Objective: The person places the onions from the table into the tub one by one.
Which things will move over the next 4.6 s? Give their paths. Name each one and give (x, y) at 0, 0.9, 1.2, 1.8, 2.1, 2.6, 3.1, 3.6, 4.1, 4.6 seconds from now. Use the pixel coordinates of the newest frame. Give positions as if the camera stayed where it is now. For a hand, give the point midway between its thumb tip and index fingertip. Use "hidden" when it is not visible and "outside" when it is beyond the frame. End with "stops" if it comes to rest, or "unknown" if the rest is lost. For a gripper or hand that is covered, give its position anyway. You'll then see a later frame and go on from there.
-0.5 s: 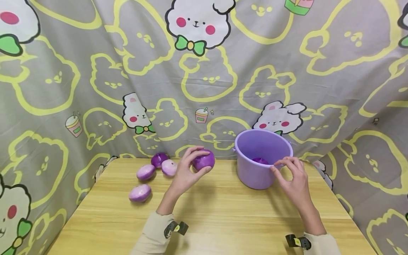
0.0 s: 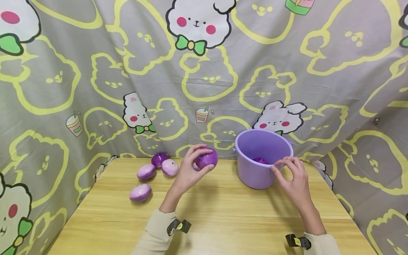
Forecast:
dark purple onion: (207, 159) (212, 156) (215, 156) (221, 155) (225, 154) (228, 153) (234, 151) (238, 149) (244, 145) (248, 144)
left hand: (213, 160) (219, 157) (223, 157) (229, 156) (233, 156) (237, 154) (242, 151) (246, 149) (254, 145) (258, 144)

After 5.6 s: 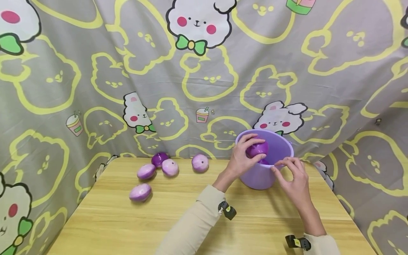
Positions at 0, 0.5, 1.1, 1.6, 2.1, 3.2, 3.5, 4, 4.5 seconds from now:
left hand: (266, 149) (265, 151) (261, 153) (255, 155) (244, 155) (222, 155) (218, 155) (211, 156) (207, 157)

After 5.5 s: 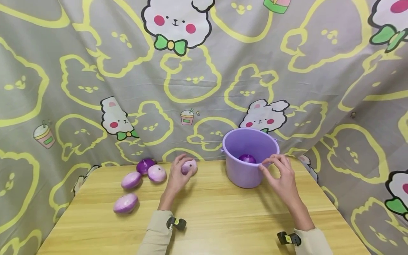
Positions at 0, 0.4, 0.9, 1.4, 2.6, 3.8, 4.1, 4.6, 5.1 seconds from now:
pale purple onion: (189, 167) (189, 167) (189, 167) (190, 167) (188, 167) (183, 162) stops

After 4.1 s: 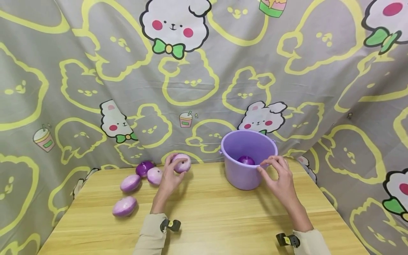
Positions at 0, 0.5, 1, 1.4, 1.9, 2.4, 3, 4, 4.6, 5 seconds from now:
pale purple onion: (182, 163) (181, 163) (180, 161) (179, 160) (181, 159) (182, 157) (182, 155) (186, 155) (190, 155) (191, 155)
left hand: (185, 168) (184, 167) (184, 166) (184, 165) (185, 163) (186, 162) (186, 161) (191, 161) (195, 162) (197, 161)

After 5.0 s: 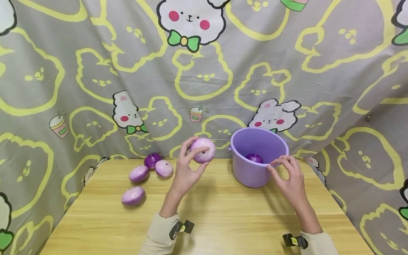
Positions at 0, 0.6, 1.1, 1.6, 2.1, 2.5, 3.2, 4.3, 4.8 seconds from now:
pale purple onion: (203, 150) (207, 150) (210, 150) (215, 149) (222, 149) (227, 147) (237, 145) (246, 145) (250, 146)
left hand: (208, 157) (213, 157) (217, 156) (221, 157) (227, 156) (233, 154) (243, 152) (252, 150) (255, 151)

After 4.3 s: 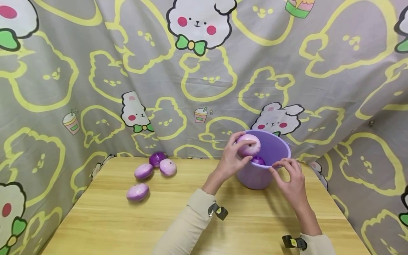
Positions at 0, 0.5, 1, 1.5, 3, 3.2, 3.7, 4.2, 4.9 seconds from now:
left hand: (255, 151) (258, 152) (257, 153) (257, 155) (243, 161) (238, 162) (229, 165) (218, 164) (203, 161)

